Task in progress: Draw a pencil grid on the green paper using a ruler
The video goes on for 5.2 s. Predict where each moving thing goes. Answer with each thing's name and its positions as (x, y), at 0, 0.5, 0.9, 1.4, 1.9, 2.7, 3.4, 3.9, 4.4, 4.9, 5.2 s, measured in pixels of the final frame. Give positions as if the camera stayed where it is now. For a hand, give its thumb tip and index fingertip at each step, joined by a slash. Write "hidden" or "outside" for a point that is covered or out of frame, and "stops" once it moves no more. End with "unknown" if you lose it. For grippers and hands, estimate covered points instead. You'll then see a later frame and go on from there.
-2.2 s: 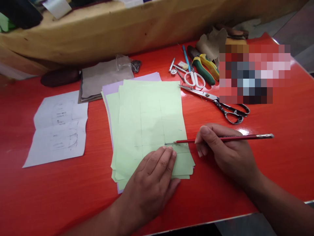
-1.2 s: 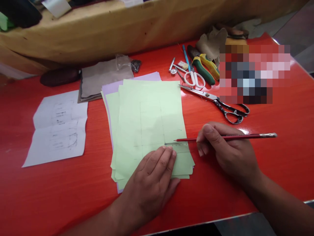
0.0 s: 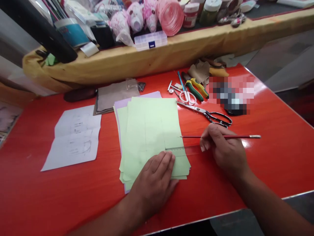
red pencil: (221, 136) (217, 141) (208, 144) (206, 145) (206, 144) (206, 144) (218, 140) (217, 141) (208, 144) stops
clear plastic ruler: (184, 151) (184, 152) (183, 152) (183, 152) (183, 152) (183, 152) (184, 154) (184, 157) stops
left hand: (176, 176)/(175, 156) (177, 178)/(176, 157) (177, 178)/(175, 157) (177, 178)/(175, 157) (177, 178)/(175, 156) (176, 177)/(175, 156) (176, 177)/(176, 162) (175, 178)/(178, 171) stops
right hand: (209, 123)/(203, 138) (206, 128)/(201, 143) (193, 134)/(192, 149) (191, 135)/(191, 149) (191, 135)/(190, 150) (191, 134)/(190, 149) (205, 127)/(201, 142) (204, 128)/(200, 143) (193, 134)/(192, 148) stops

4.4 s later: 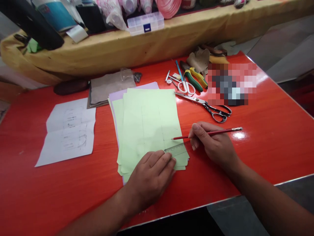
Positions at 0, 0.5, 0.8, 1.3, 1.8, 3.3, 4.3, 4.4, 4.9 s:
red pencil: (208, 134) (207, 134) (207, 134) (210, 132) (212, 134) (162, 152) (167, 147) (166, 147) (163, 146)
clear plastic ruler: (183, 148) (183, 148) (183, 148) (182, 148) (182, 150) (153, 165) (156, 160) stops
left hand: (173, 167)/(176, 161) (173, 167)/(176, 160) (173, 168)/(176, 160) (173, 167)/(176, 160) (175, 173)/(177, 163) (132, 188)/(144, 175) (135, 183)/(145, 171) (135, 183)/(145, 170) (136, 182)/(144, 168)
right hand: (193, 124)/(191, 139) (192, 125)/(190, 139) (191, 124)/(190, 140) (196, 121)/(193, 137) (198, 123)/(194, 138) (147, 145)/(150, 160) (153, 138)/(154, 151) (152, 139)/(153, 151) (148, 138)/(150, 151)

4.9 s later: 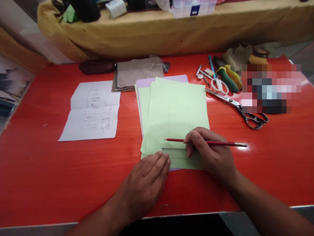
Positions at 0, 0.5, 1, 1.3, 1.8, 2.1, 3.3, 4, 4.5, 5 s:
right hand: (190, 131)/(186, 145) (188, 132)/(185, 145) (188, 132)/(185, 147) (188, 132)/(185, 146) (187, 132)/(185, 146) (187, 132)/(184, 146) (187, 132)/(185, 147) (187, 133)/(184, 148) (187, 134)/(184, 148) (185, 136)/(183, 151)

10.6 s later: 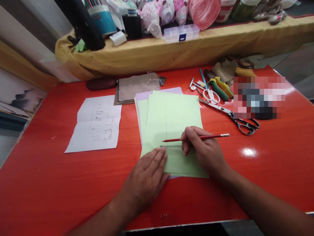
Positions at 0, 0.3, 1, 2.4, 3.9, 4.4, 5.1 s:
right hand: (186, 126)/(183, 141) (188, 127)/(184, 143) (185, 128)/(182, 143) (183, 128)/(180, 143) (183, 129)/(181, 144) (182, 129)/(181, 144) (178, 132)/(178, 147)

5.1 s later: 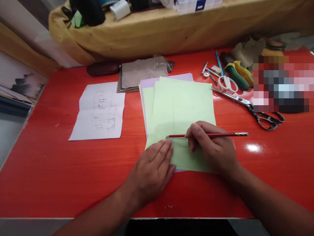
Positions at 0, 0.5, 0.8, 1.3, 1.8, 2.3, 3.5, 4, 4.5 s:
red pencil: (208, 135) (205, 136) (204, 136) (202, 137) stops

